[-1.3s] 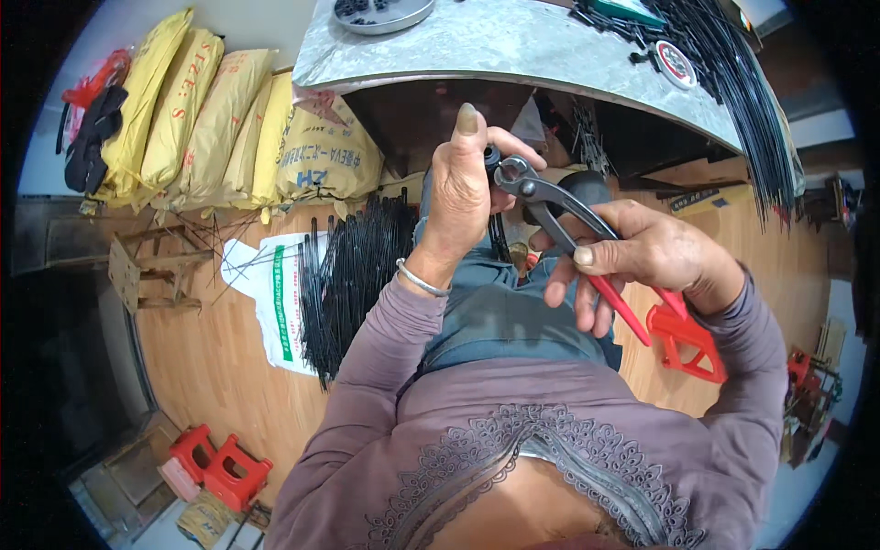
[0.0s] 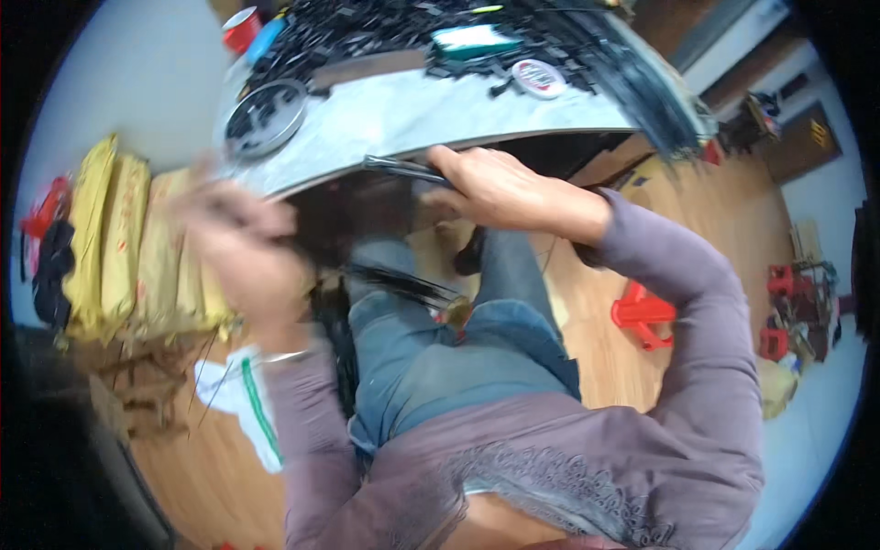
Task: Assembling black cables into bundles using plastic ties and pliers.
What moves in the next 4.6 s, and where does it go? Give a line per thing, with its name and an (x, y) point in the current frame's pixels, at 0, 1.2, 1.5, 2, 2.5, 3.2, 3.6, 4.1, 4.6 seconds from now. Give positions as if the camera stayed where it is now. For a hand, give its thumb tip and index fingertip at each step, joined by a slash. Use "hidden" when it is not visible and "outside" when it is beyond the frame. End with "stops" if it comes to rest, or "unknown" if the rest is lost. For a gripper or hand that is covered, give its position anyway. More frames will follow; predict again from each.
red-handled pliers: (433, 175) (496, 103) stops
assembled bundle of black rods with plastic hub: (378, 276) (283, 363) (285, 342) (288, 334) (400, 335) (400, 335) (400, 335) hidden hidden
loose bunch of thin black rods: hidden hidden hidden (601, 53) outside outside (415, 39) (412, 28) (382, 6)
left hand: (177, 198)/(229, 203) (308, 352)/(292, 357) (315, 318)/(298, 316) (322, 299)/(307, 294) (402, 241)/(404, 235) outside/(437, 12) outside/(439, 9) outside/(440, 2) outside
right hand: (435, 197)/(452, 179) (612, 71)/(615, 62) (608, 78)/(616, 78) (606, 62)/(614, 66) outside (599, 64)/(601, 64) (618, 77)/(619, 78) (562, 47)/(557, 45) (428, 97)/(420, 97)

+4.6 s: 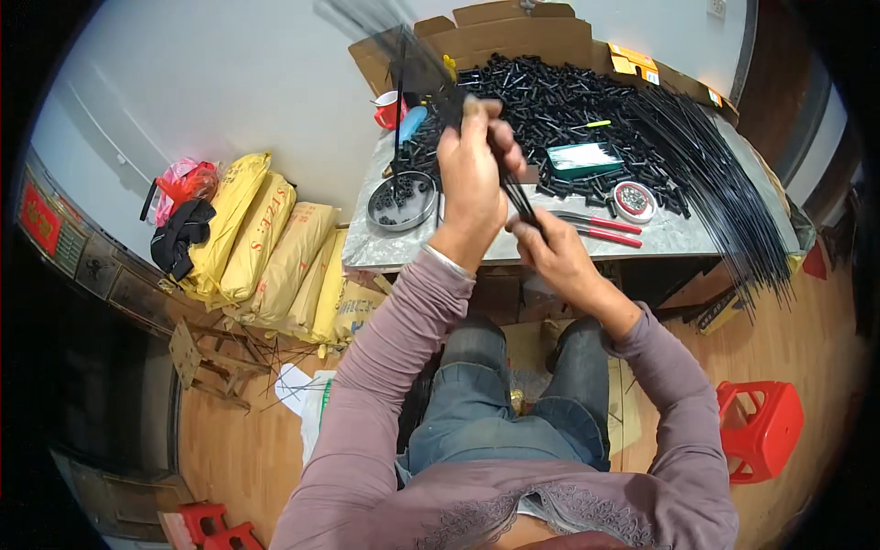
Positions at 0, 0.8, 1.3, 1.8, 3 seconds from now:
loose bunch of thin black rods: (481, 148) (431, 145) (461, 147) (479, 152) (523, 162)
left hand: (468, 98)/(495, 108) (379, 84)/(438, 86) (439, 88)/(468, 96) (457, 98)/(484, 107) (388, 133)/(398, 144)
right hand: (517, 224)/(513, 222) (467, 190)/(451, 199) (492, 223)/(479, 224) (518, 247)/(505, 250) (523, 227)/(522, 238)

